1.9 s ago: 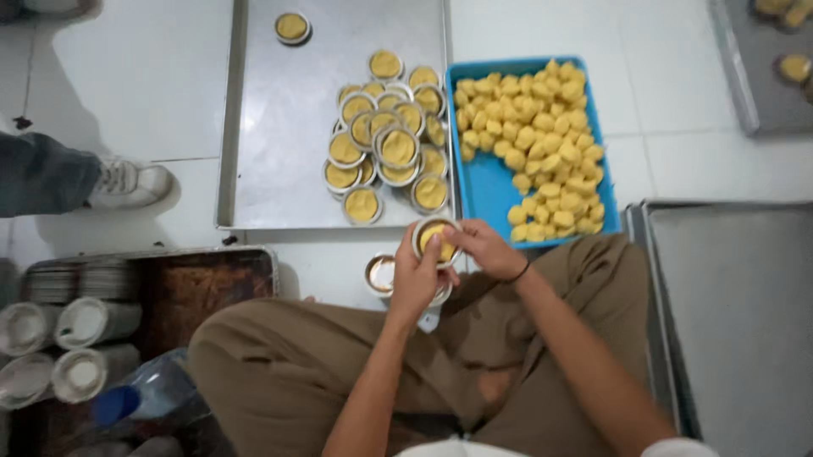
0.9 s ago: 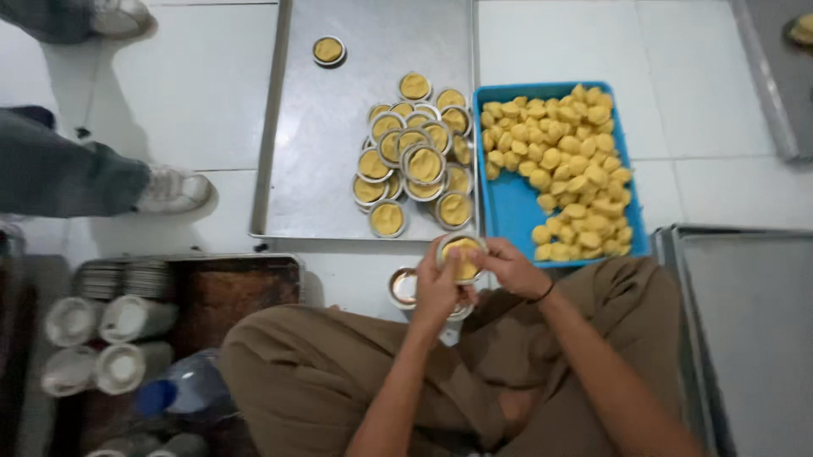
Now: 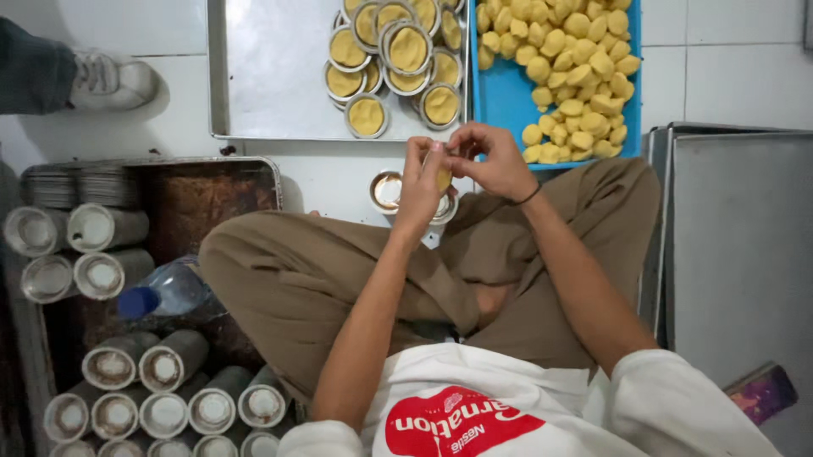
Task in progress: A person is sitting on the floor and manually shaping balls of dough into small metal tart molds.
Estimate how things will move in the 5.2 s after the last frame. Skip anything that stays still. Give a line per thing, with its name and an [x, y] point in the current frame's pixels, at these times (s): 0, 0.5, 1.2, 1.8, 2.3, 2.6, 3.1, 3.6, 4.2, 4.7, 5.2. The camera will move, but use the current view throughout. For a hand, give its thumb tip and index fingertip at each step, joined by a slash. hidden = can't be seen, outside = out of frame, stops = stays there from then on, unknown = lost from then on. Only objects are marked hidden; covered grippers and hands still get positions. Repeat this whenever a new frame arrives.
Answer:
dough-filled metal tart mold: [438, 171] [404, 42] stops
small metal tart mold: hidden [407, 165] [416, 164] [433, 157] [441, 155] [433, 157] [446, 163] [447, 60] stops
yellow dough ball: hidden hidden hidden [502, 119] [440, 152] [435, 156] [446, 163] [446, 60] stops
small metal tart mold: hidden [440, 207] [440, 207] [440, 207] [440, 207] [440, 207] [440, 207] [437, 201] [457, 173] [450, 154] [452, 158]
left hand: [435, 143]/[437, 146] [410, 150]/[399, 149] [419, 156]/[414, 152] [421, 144]/[436, 160] [429, 148]/[434, 133] [425, 147]/[431, 135] [450, 154]/[442, 137] [435, 213]/[443, 185] [449, 159]/[436, 178] [439, 155]/[444, 143] [455, 153]/[456, 143]
right hand: [440, 164]/[447, 145] [463, 131]/[466, 108] [518, 80]/[528, 63] [477, 124]/[487, 122] [441, 144]/[435, 143] [432, 168]/[432, 156] [455, 145]/[461, 159] [496, 64]/[487, 30] [516, 117]/[538, 158] [456, 145]/[453, 116] [453, 149]/[458, 162]

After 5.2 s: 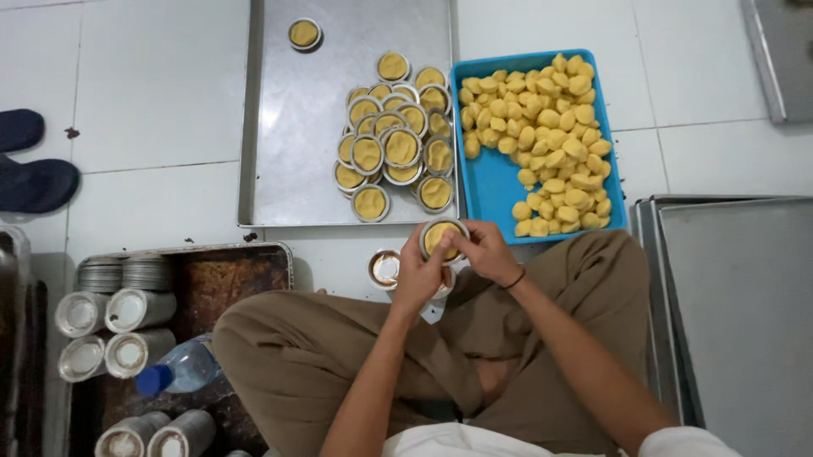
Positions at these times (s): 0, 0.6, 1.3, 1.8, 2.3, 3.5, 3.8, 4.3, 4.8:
small metal tart mold: [443, 240] [410, 52] stops
yellow dough ball: [442, 239] [410, 52] stops
small metal tart mold: [441, 282] [438, 278] [462, 266] [434, 235] [447, 241] [395, 150] [347, 177] stops
yellow dough ball: hidden hidden [551, 188] [496, 217] [446, 242] [392, 150] [347, 177] stops
small metal tart mold: hidden hidden hidden hidden hidden [399, 242] [422, 240] [444, 236] [440, 235]
left hand: [446, 236]/[447, 226] [437, 295]/[442, 271] [460, 270]/[453, 269] [426, 224]/[443, 233] [450, 240]/[452, 232] [396, 225]/[395, 225] [416, 231]/[423, 231] [442, 232]/[446, 216] [433, 229]/[437, 215]
right hand: [445, 232]/[450, 243] [495, 148]/[497, 119] [551, 186]/[558, 210] [429, 237]/[420, 223] [454, 228]/[450, 227] [454, 189]/[458, 170] [483, 169]/[478, 154] [442, 233]/[430, 223] [439, 233]/[442, 240]

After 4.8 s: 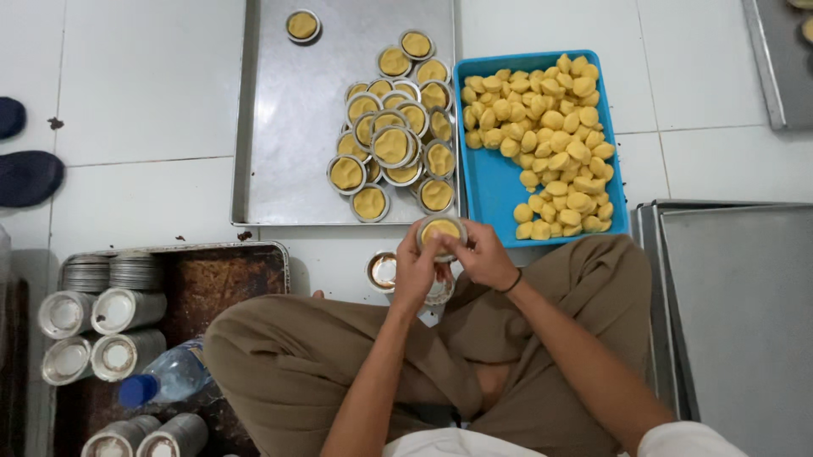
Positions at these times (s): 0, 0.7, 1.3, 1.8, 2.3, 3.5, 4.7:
small metal tart mold: [441, 236] [414, 102] stops
yellow dough ball: [441, 234] [413, 102] stops
small metal tart mold: [437, 287] [429, 283] [456, 268] [440, 243] [438, 240] [439, 248] [380, 152]
yellow dough ball: hidden hidden [510, 173] [472, 217] [439, 242] [444, 249] [380, 152]
left hand: [434, 230]/[438, 216] [435, 291]/[440, 273] [457, 274]/[452, 273] [424, 233]/[437, 234] [437, 234]/[440, 218] [435, 229]/[442, 227] [401, 233]/[387, 227]
right hand: [440, 235]/[443, 242] [486, 162]/[488, 125] [534, 168]/[519, 161] [468, 227]/[482, 195] [448, 228]/[445, 236] [444, 231]/[452, 228] [453, 192]/[463, 163]

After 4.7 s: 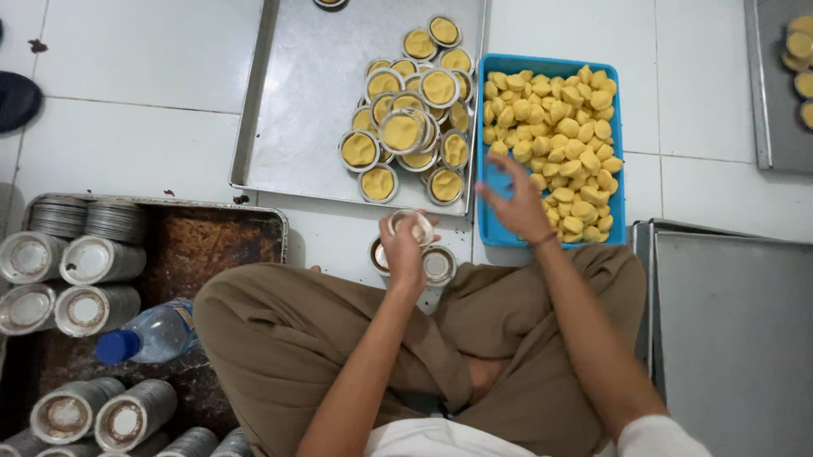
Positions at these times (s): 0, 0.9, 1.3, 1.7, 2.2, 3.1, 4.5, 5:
small metal tart mold: [401, 132] [393, 166] stops
yellow dough ball: [401, 132] [380, 157] [380, 157] [380, 157] [380, 157] [380, 157] hidden hidden
small metal tart mold: [410, 230] [454, 227] [455, 227] [461, 231] [447, 226] [416, 143] [416, 124] [416, 124]
yellow dough ball: hidden hidden [453, 229] [462, 230] [450, 226] [416, 143] [416, 122] [416, 122]
small metal tart mold: [436, 265] hidden hidden hidden hidden [410, 230] [461, 232] [466, 225]
left hand: [414, 217]/[397, 210] [442, 213]/[456, 206] [452, 220]/[460, 212] [467, 233]/[467, 207] [442, 214]/[452, 205] [410, 218]/[400, 208] [455, 223]/[464, 212] [466, 229]/[465, 209]
right hand: [472, 182]/[484, 156] [508, 216]/[524, 230] [458, 227]/[451, 205] [480, 218]/[467, 221] [470, 219]/[468, 206] [483, 191]/[484, 165] [466, 221]/[464, 234] [472, 216]/[472, 235]

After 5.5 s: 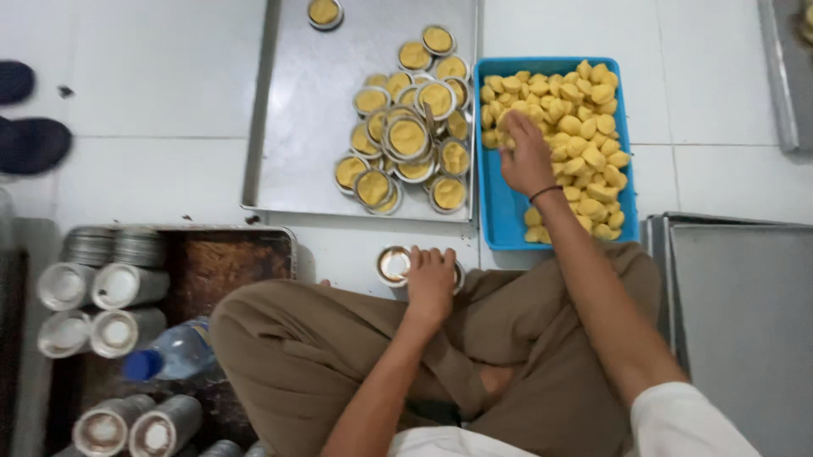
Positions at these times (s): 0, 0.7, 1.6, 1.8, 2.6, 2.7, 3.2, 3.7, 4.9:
small metal tart mold: [448, 184] [425, 120] stops
small metal tart mold: [443, 275] [476, 260] [459, 235] [457, 239] [463, 235] [463, 221] [444, 36] stops
yellow dough ball: hidden [506, 156] [462, 236] [460, 240] [465, 237] [464, 222] [447, 35] stops
small metal tart mold: hidden hidden [455, 281] [455, 281] [455, 281] [455, 281] [450, 272] [448, 276] [464, 241]
yellow dough ball: hidden hidden hidden hidden hidden hidden hidden [513, 136] [462, 241]
left hand: [447, 293]/[446, 259] [468, 255]/[458, 266] [458, 232]/[460, 215] [456, 227]/[465, 216] [470, 238]/[466, 225] [486, 245]/[458, 221] [445, 289]/[455, 263] [450, 277]/[457, 251] [455, 229]/[464, 223]
right hand: [499, 146]/[505, 115] [500, 160]/[503, 148] [462, 239]/[454, 238] [458, 228]/[464, 241] [472, 221]/[480, 241] [480, 215]/[480, 228] [496, 162]/[495, 142] [513, 140]/[514, 133] [466, 231]/[456, 237]

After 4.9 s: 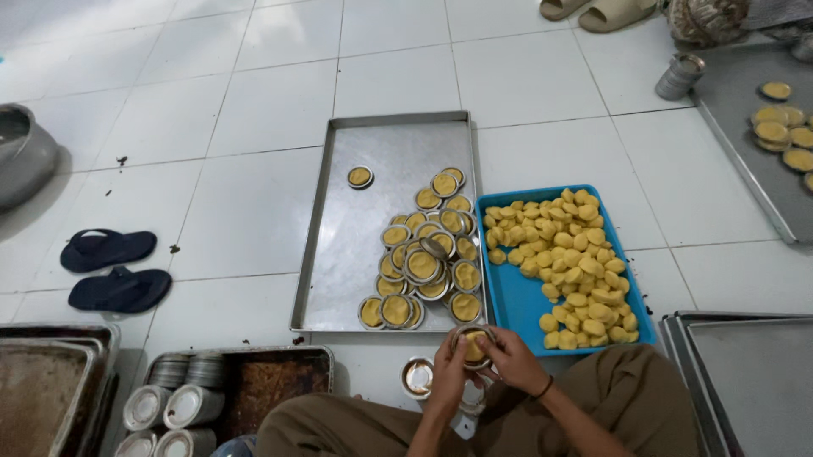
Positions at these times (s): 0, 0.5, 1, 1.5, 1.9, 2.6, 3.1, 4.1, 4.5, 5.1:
small metal tart mold: [474, 347] [471, 347] [472, 357] [452, 267] [451, 182] stops
yellow dough ball: [474, 347] [470, 347] [475, 360] [452, 269] [451, 182] stops
small metal tart mold: hidden hidden hidden [440, 349] [452, 348] [477, 345] [451, 249] [446, 225] stops
yellow dough ball: hidden hidden hidden hidden [506, 287] [473, 345] [463, 303] [445, 225] stops
small metal tart mold: [419, 377] [419, 377] [419, 377] [419, 377] [419, 377] [419, 377] [430, 371] [461, 344] [460, 349] [428, 265]
yellow dough ball: hidden hidden hidden hidden hidden hidden hidden [457, 345] [461, 348] [428, 265]
left hand: [466, 336]/[475, 330] [467, 335]/[468, 338] [473, 344]/[474, 341] [437, 331]/[433, 333] [450, 340]/[451, 329] [483, 347]/[476, 322] [439, 398]/[423, 355] [444, 337]/[464, 343] [447, 339]/[451, 327] [454, 399]/[438, 348]
right hand: [476, 337]/[469, 343] [476, 333]/[487, 353] [477, 338]/[477, 336] [483, 308]/[483, 294] [507, 293]/[510, 278] [480, 327]/[473, 322] [544, 274]/[550, 250] [451, 338]/[449, 330] [463, 356]/[459, 343] [484, 308]/[491, 273]

